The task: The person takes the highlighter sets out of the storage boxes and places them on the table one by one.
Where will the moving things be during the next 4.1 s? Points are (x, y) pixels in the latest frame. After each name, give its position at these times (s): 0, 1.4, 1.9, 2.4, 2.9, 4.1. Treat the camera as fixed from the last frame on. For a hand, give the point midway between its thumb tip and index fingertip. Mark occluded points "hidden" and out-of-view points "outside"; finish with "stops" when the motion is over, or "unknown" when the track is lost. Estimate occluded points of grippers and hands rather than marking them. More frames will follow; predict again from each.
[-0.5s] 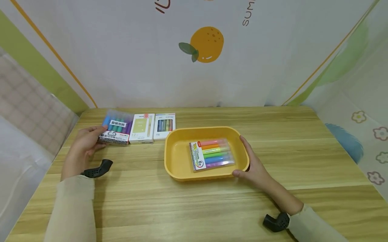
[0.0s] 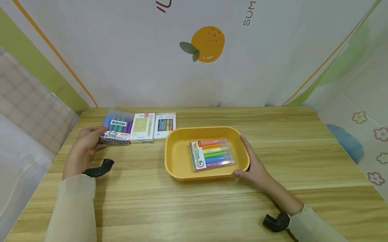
left hand: (105, 126) (106, 131) (106, 132) (106, 133) (106, 131) (131, 106)

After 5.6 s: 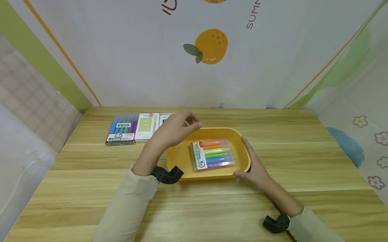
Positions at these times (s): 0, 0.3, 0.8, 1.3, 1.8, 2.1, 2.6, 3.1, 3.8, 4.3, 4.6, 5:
left hand: (198, 125) (201, 129) (203, 136) (204, 139) (200, 137) (201, 141) (201, 145) (202, 148) (201, 150) stops

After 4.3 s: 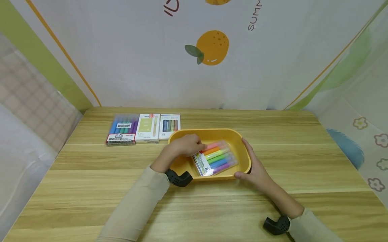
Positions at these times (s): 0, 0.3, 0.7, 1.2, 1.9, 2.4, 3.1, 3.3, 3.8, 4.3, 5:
rainbow highlighter set: (215, 158) (215, 158) (215, 158) (215, 157) (216, 157) (216, 157) (215, 154) (215, 153) (213, 152) stops
left hand: (199, 151) (200, 152) (200, 151) (200, 150) (202, 150) (204, 148) (204, 143) (204, 143) (203, 140) stops

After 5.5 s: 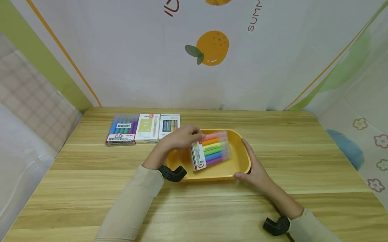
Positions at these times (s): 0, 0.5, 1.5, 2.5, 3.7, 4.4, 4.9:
rainbow highlighter set: (210, 151) (208, 149) (205, 143) (193, 132) (180, 119) (171, 114) (170, 110)
left hand: (200, 139) (199, 138) (193, 132) (180, 122) (164, 112) (154, 109) (152, 105)

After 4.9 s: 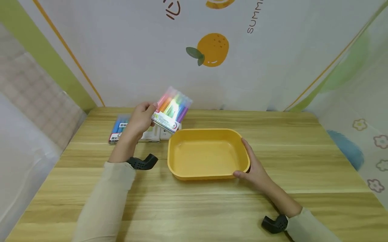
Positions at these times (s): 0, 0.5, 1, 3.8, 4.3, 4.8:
rainbow highlighter set: (172, 110) (161, 112) (152, 114) hidden hidden (97, 128)
left hand: (154, 105) (144, 109) (135, 112) unknown

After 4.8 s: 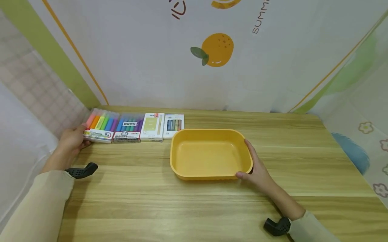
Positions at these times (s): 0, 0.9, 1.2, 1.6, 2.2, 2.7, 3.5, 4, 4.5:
left hand: (81, 126) (85, 130) (87, 130) (87, 132) (85, 131) (91, 130) (137, 125) (157, 120) unknown
right hand: (237, 156) (237, 156) (237, 156) (236, 156) (236, 157) (236, 157) (234, 153) (235, 148) unknown

